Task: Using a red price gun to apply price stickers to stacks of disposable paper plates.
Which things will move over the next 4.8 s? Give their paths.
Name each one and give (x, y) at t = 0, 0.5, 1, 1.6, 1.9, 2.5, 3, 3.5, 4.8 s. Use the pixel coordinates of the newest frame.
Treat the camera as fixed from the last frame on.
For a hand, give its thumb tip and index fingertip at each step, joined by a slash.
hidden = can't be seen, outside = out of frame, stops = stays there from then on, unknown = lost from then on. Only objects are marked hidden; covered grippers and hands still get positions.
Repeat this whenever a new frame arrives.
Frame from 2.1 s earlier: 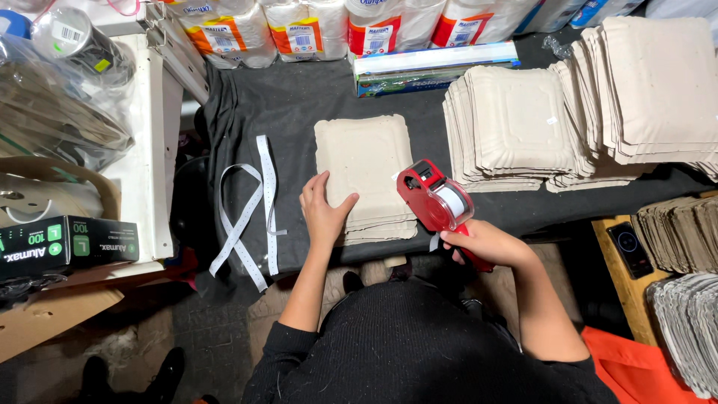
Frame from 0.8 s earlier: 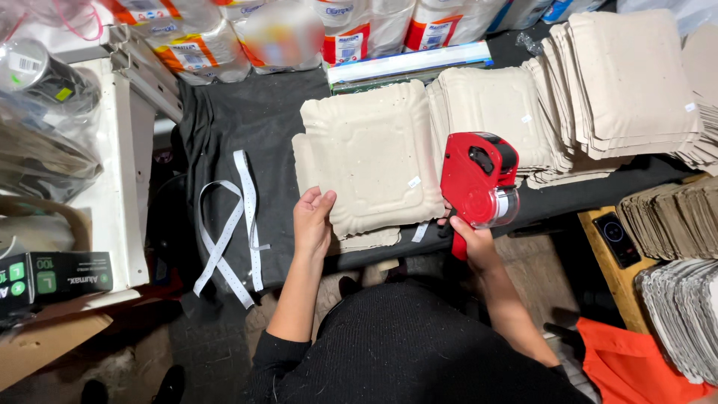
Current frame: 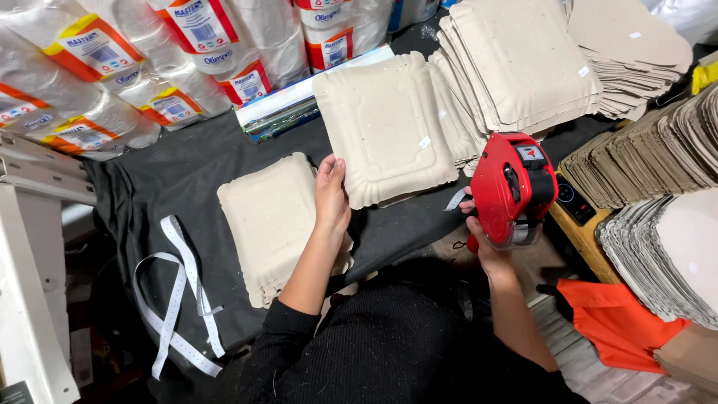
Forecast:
red price gun: (512, 191) (524, 179) (504, 179) (455, 199) (410, 220) (371, 230) (363, 216) (327, 207) (372, 228)
pack of beige paper plates: (384, 129) (408, 115) (406, 121) stops
left hand: (339, 160)/(341, 155) (379, 142)/(355, 131) (386, 153)/(360, 138) (322, 230)/(313, 215) (277, 256)/(267, 244) (270, 267)/(240, 257) (274, 266)/(243, 253) stops
right hand: (467, 214)/(472, 196) (478, 201)/(481, 178) (461, 206)/(463, 178) (414, 220)/(411, 206) (373, 240)/(368, 215) (340, 249)/(342, 245) (342, 250)/(339, 243) (338, 248)/(337, 244) (384, 268)/(381, 275)

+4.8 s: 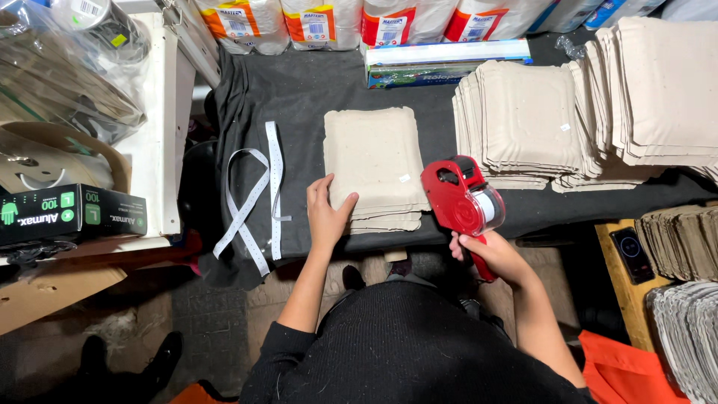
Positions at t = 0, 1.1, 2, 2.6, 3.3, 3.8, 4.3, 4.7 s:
red price gun: (460, 198) (450, 164) (469, 157) (476, 154) (538, 175) (608, 197) (632, 200) (627, 193)
pack of beige paper plates: (374, 160) (376, 158) (378, 143) (389, 154) (429, 139) (492, 102) (530, 109) (528, 113)
left hand: (357, 196)/(332, 176) (373, 219)/(352, 170) (365, 190)/(352, 174) (354, 207)/(344, 190) (384, 182)/(375, 161) (440, 136)/(434, 121) (487, 125)/(475, 112) (496, 133)/(471, 115)
right hand: (459, 238)/(450, 244) (431, 200)/(430, 186) (444, 195)/(440, 182) (437, 199)/(447, 177) (479, 209)/(489, 234) (541, 212)/(561, 187) (569, 207)/(587, 186) (564, 202)/(581, 181)

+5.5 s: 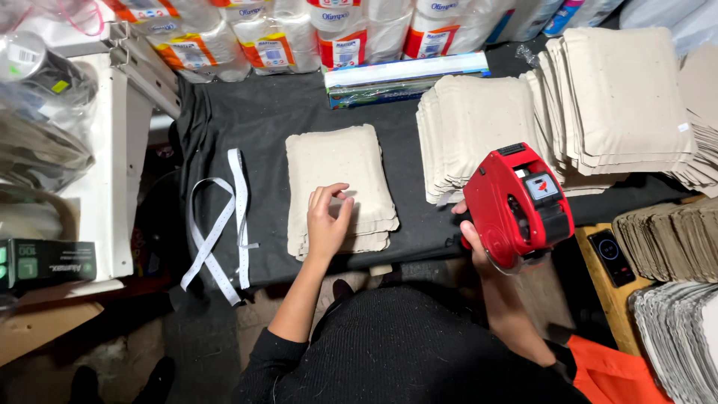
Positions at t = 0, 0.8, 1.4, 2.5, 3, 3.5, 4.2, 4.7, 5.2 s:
red price gun: (516, 209) (418, 194) (387, 161) (412, 203) (429, 170) (426, 163) (426, 143) (429, 154) (449, 187)
pack of beige paper plates: (339, 180) (339, 180) (339, 180) (339, 180) (339, 180) (336, 170) (339, 166) (342, 162) (346, 162)
left hand: (351, 200)/(348, 187) (330, 220)/(311, 196) (331, 219)/(311, 195) (334, 221)/(313, 196) (336, 231)/(318, 199) (335, 220)/(320, 194) (337, 220)/(325, 210) (309, 206)/(297, 193) (310, 201)/(290, 181)
right hand: (457, 224)/(460, 209) (387, 216)/(388, 227) (387, 202)/(384, 204) (420, 238)/(421, 251) (418, 203)/(412, 203) (413, 196)/(408, 192) (400, 182)/(405, 170) (398, 201)/(408, 207) (408, 217)/(424, 232)

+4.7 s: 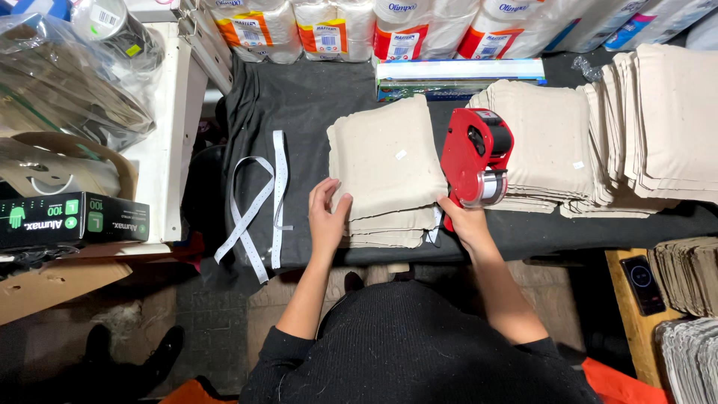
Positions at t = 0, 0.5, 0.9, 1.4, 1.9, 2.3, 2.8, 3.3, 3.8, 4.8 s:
red price gun: (476, 158) (493, 193) (563, 224) (614, 247) (650, 248) (642, 241) (615, 238) (566, 227) (463, 191) (447, 198)
pack of beige paper plates: (387, 156) (391, 157) (442, 153) (519, 151) (530, 145) (539, 138) (547, 136) (541, 136) stops
pack of beige paper plates: hidden hidden (362, 166) (362, 166) (362, 166) (362, 166) (362, 166) (362, 166) (381, 163) (380, 177)
left hand: (349, 196)/(337, 182) (351, 192)/(332, 170) (394, 191)/(372, 156) (466, 185)/(446, 146) (493, 163)/(473, 131) (509, 164)/(487, 130) (520, 179)/(504, 136) (457, 200)/(456, 180) (365, 198)/(347, 177) (367, 223)/(346, 193)
right hand: (436, 201)/(447, 209) (446, 219)/(460, 236) (504, 222)/(526, 229) (573, 243)/(570, 228) (593, 244)/(621, 228) (586, 238)/(608, 223) (564, 235)/(586, 216) (517, 228)/(540, 209) (444, 216)/(462, 198) (424, 226)/(444, 206)

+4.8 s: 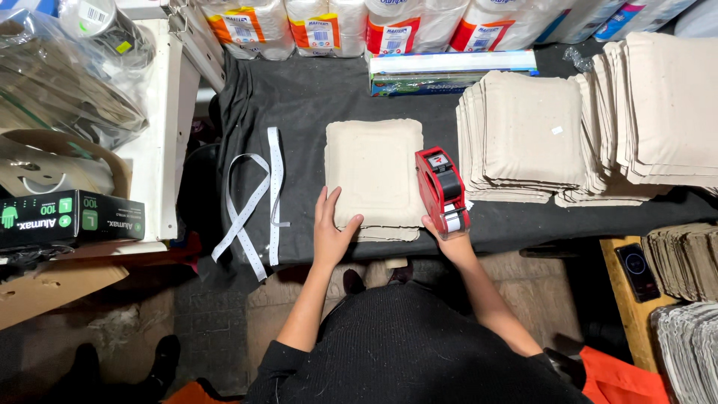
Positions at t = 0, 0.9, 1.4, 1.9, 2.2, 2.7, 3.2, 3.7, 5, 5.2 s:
red price gun: (441, 192) (465, 204) (469, 199) (420, 180) (419, 187) (445, 215) (466, 194) (464, 185) (606, 235) (616, 232)
pack of beige paper plates: (374, 173) (372, 179) (372, 179) (372, 179) (372, 179) (372, 179) (372, 179) (380, 177) (527, 145) (538, 134)
left hand: (362, 218)/(340, 189) (373, 227)/(349, 195) (374, 229)/(351, 197) (375, 227)/(352, 195) (376, 228)/(352, 196) (376, 229)/(352, 197) (364, 231)/(348, 199) (348, 211)/(329, 200) (471, 193)/(459, 151) (486, 174)/(473, 135)
right hand: (418, 220)/(438, 200) (436, 224)/(438, 221) (440, 231)/(435, 225) (418, 221)/(422, 224) (424, 225)/(428, 234) (453, 257)/(455, 268) (450, 227)/(442, 217) (446, 218)/(445, 206) (547, 232)/(564, 236) (562, 228)/(579, 223)

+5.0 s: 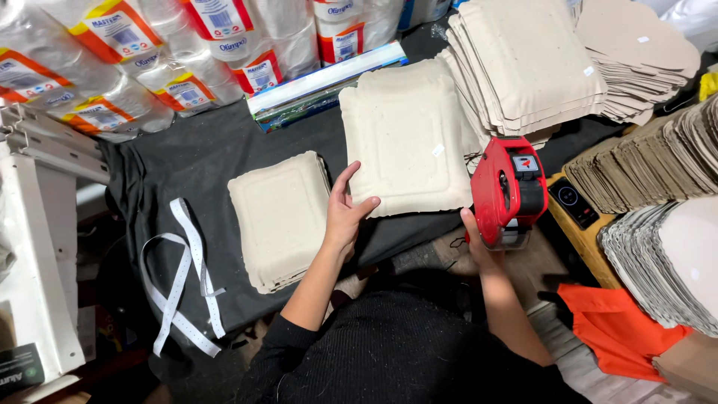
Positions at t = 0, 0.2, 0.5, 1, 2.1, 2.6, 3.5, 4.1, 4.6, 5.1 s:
red price gun: (508, 194) (518, 187) (524, 177) (493, 168) (366, 187) (354, 191) (315, 183) (323, 202) (353, 210) (354, 192)
pack of beige paper plates: (405, 139) (413, 124) (420, 104) (414, 106) (409, 118) stops
left hand: (377, 199)/(354, 162) (386, 175)/(363, 142) (400, 148)/(374, 119) (413, 147)/(395, 119) (277, 229)/(261, 212) (294, 248)/(261, 220) (295, 247)/(261, 219) (294, 244)/(262, 218) (288, 242)/(248, 222) (276, 235)/(250, 222)
right hand: (459, 209)/(476, 207) (473, 199)/(486, 189) (482, 191)/(486, 183) (454, 186)/(456, 173) (336, 215)/(349, 217) (337, 219)/(358, 228) (328, 220)/(335, 224) (343, 233)/(357, 238) (367, 247)/(374, 248) (347, 236)/(355, 221)

